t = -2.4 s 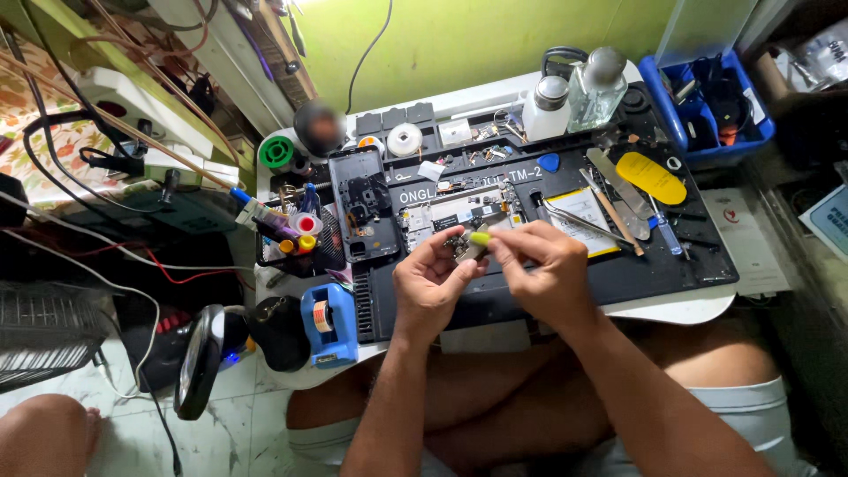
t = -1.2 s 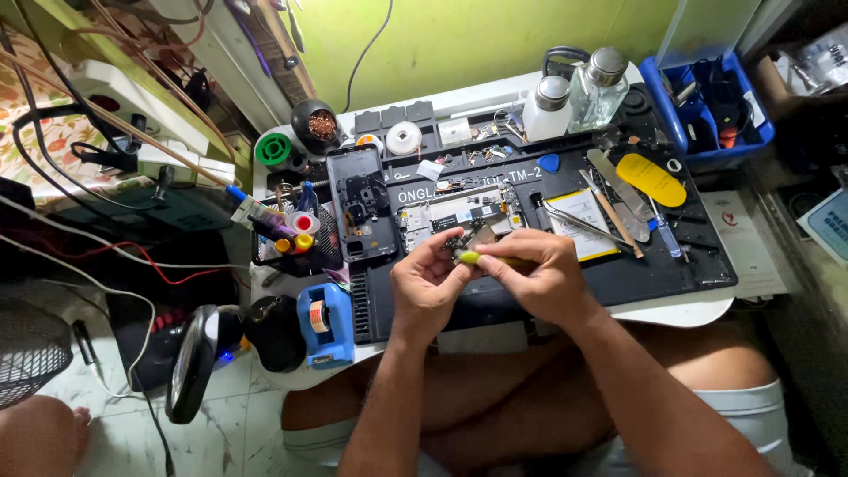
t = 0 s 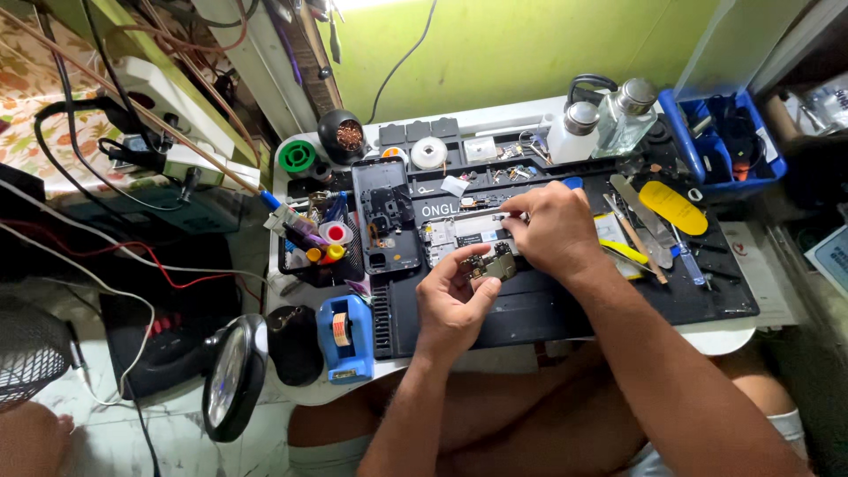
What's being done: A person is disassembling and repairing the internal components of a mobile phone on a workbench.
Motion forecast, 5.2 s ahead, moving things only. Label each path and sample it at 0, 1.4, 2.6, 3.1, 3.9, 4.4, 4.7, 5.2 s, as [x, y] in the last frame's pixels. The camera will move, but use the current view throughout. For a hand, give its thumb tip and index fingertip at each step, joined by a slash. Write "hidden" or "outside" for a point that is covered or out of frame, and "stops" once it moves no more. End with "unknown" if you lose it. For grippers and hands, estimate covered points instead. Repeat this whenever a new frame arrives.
left hand: [496, 277]/[488, 249] [501, 278]/[488, 266] [485, 269]/[458, 233] [492, 269]/[485, 254] [498, 274]/[488, 259] [500, 276]/[493, 259] stops
right hand: [510, 220]/[505, 209] [528, 262]/[528, 248] [512, 277]/[512, 265] [507, 270]/[516, 240] [516, 269]/[524, 222] [512, 273]/[520, 221] [510, 275]/[520, 229] [510, 277]/[516, 235]

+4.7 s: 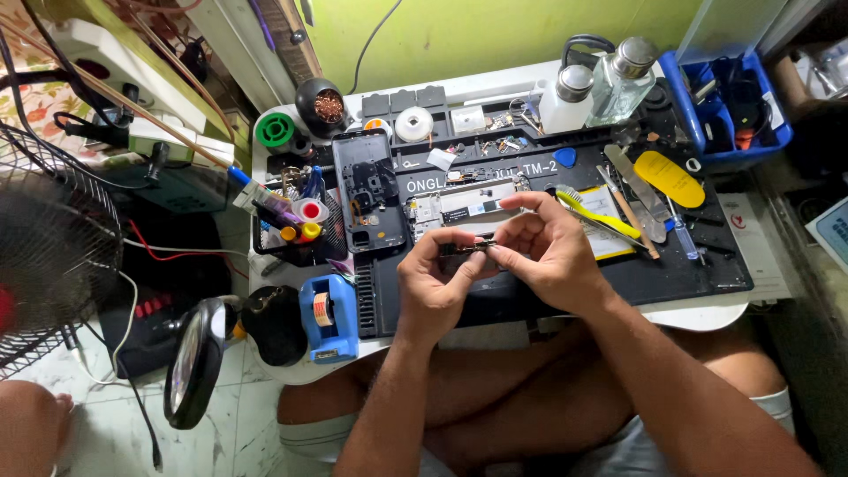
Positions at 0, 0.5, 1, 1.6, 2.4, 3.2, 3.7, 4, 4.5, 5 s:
right hand: [494, 252]/[504, 203] [493, 253]/[500, 210] [493, 255]/[497, 211] [496, 259]/[497, 215] [496, 259]/[498, 214] [494, 263]/[493, 221] [494, 262]/[493, 221] [492, 261]/[494, 223] [493, 265]/[490, 231] [495, 261]/[492, 224]

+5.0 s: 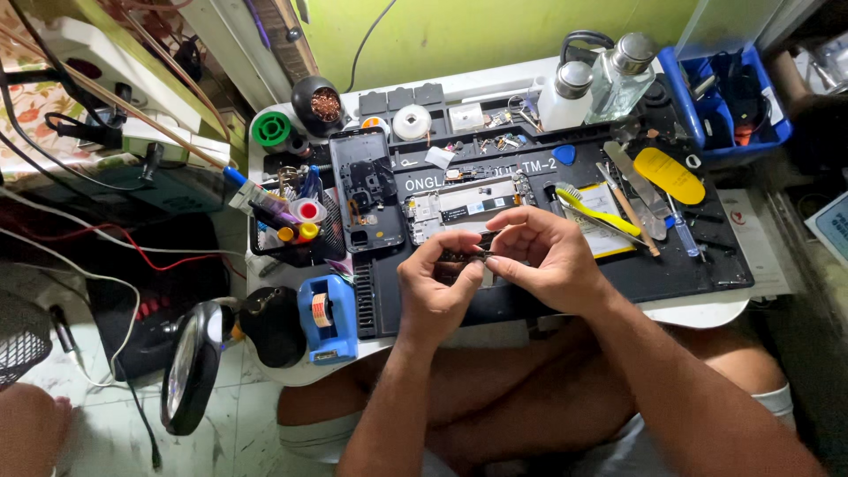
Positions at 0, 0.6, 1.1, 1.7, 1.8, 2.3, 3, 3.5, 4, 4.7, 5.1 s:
small phone circuit board: [465, 254] [467, 252] [467, 244] [460, 242] [461, 241] [468, 239] [472, 238] [475, 242] [471, 242] [465, 247] [462, 244]
left hand: [480, 261]/[477, 241] [478, 255]/[475, 234] [468, 246]/[460, 234] [468, 248]/[460, 234] [468, 248]/[463, 233] [467, 249]/[465, 225] [471, 250]/[461, 222] [481, 254]/[472, 235] [479, 255]/[467, 244] [470, 260]/[455, 252] [459, 247]/[448, 243]
right hand: [494, 260]/[491, 223] [495, 263]/[489, 224] [489, 190]/[487, 183] [487, 196]/[485, 191] [489, 215]/[491, 204] [493, 241]/[498, 217] [494, 243]/[491, 224] [490, 251]/[501, 208] [489, 253]/[494, 212] [480, 270]/[478, 227] [481, 265]/[480, 224]

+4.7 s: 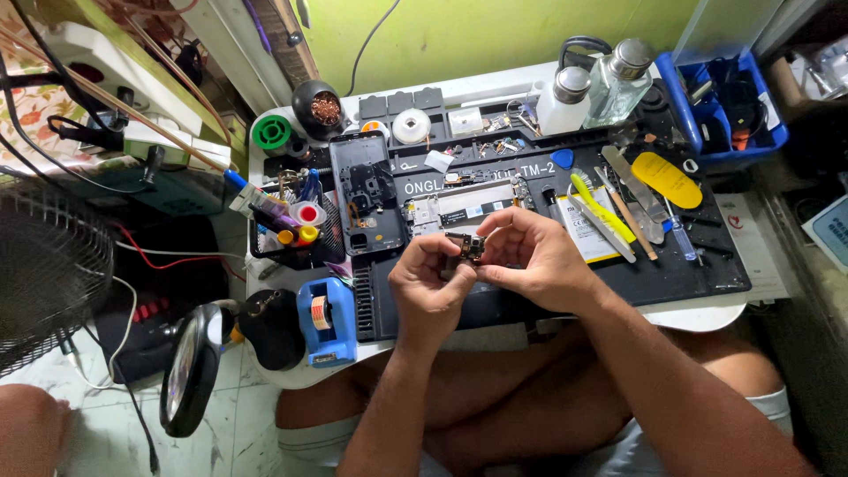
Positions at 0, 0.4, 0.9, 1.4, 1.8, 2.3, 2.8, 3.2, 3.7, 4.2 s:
small phone circuit board: [464, 250] [461, 247] [461, 246] [471, 240] [489, 243] [499, 237] [489, 253] [488, 247] [485, 245] [489, 255]
left hand: [469, 263]/[454, 255] [458, 250]/[447, 246] [464, 256]/[445, 239] [468, 249]/[453, 244] [492, 261]/[473, 265] [516, 274]/[490, 231] [498, 271]/[485, 225] [484, 256]/[478, 235] [480, 251]/[477, 232] [492, 261]/[484, 231]
right hand: [479, 273]/[477, 230] [480, 268]/[479, 228] [478, 272]/[477, 233] [565, 210]/[567, 199] [516, 268]/[500, 229] [508, 254]/[496, 213] [503, 247]/[497, 207] [503, 237]/[498, 237] [496, 248]/[493, 240] [496, 240]/[491, 232]

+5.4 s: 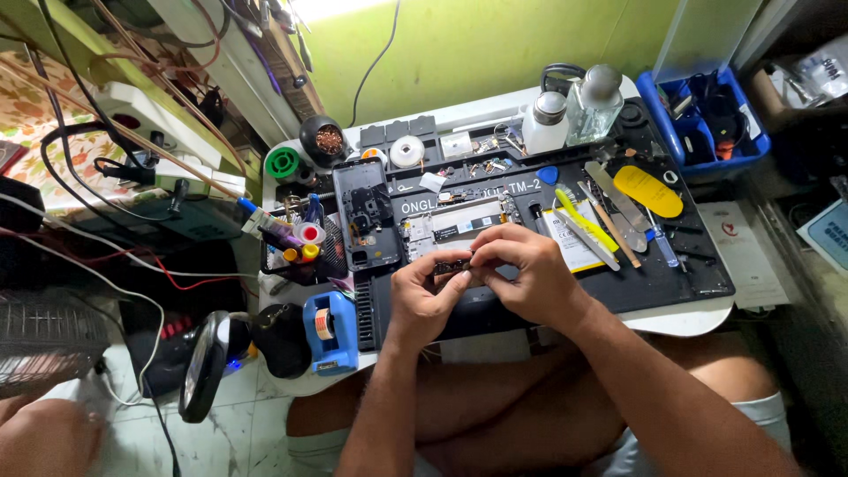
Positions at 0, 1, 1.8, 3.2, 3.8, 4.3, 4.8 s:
small phone circuit board: [454, 268] [446, 271] [452, 264] [439, 256] [392, 262] stops
silver phone frame: [460, 225] [460, 225] [460, 225] [460, 225] [457, 246] [462, 254] [463, 261]
left hand: [471, 272]/[470, 254] [461, 271]/[458, 252] [450, 265]/[455, 240] [440, 257]/[435, 249] [391, 258]/[381, 253] stops
right hand: [475, 269]/[472, 266] [467, 281]/[459, 275] [473, 264]/[469, 240] [483, 254]/[471, 240] [467, 272]/[481, 270] [466, 294]/[464, 215] [470, 297]/[467, 216]

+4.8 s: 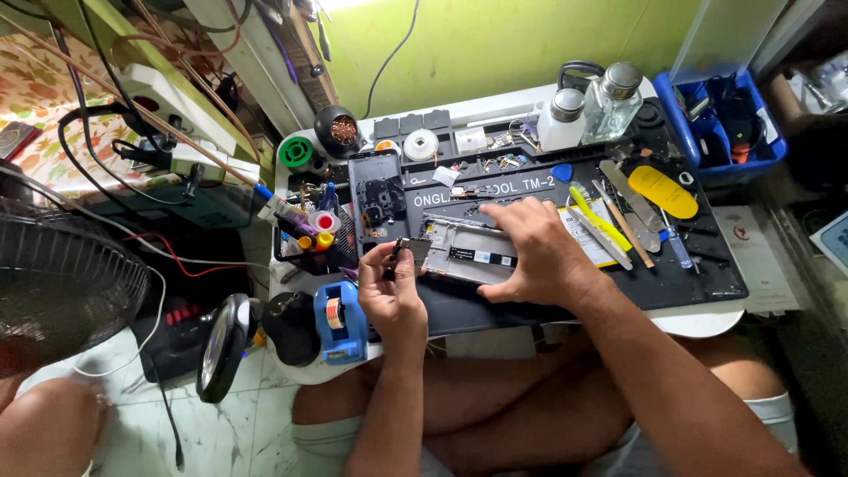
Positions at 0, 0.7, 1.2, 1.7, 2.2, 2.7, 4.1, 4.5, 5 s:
small phone circuit board: [409, 256] [395, 255] [420, 247] [428, 243] [422, 235] [428, 241] [429, 241] [457, 266] [457, 256]
silver phone frame: [476, 254] [483, 269] [481, 272] [478, 259] [472, 259] [472, 257] [483, 264] [481, 256] [479, 257]
left hand: [404, 251]/[395, 246] [389, 256]/[371, 248] [420, 263]/[412, 235] [418, 255]/[388, 240] [422, 252]/[396, 241] [426, 250]/[407, 248] [425, 254]/[410, 238] [445, 271]/[443, 264] [448, 262]/[444, 237]
right hand: [482, 290]/[482, 209] [494, 308]/[490, 240] [483, 310]/[487, 245] [478, 295]/[493, 235] [476, 299]/[510, 281] [477, 296]/[516, 281] [484, 305]/[511, 277] [474, 278]/[478, 242] [471, 258]/[466, 260]

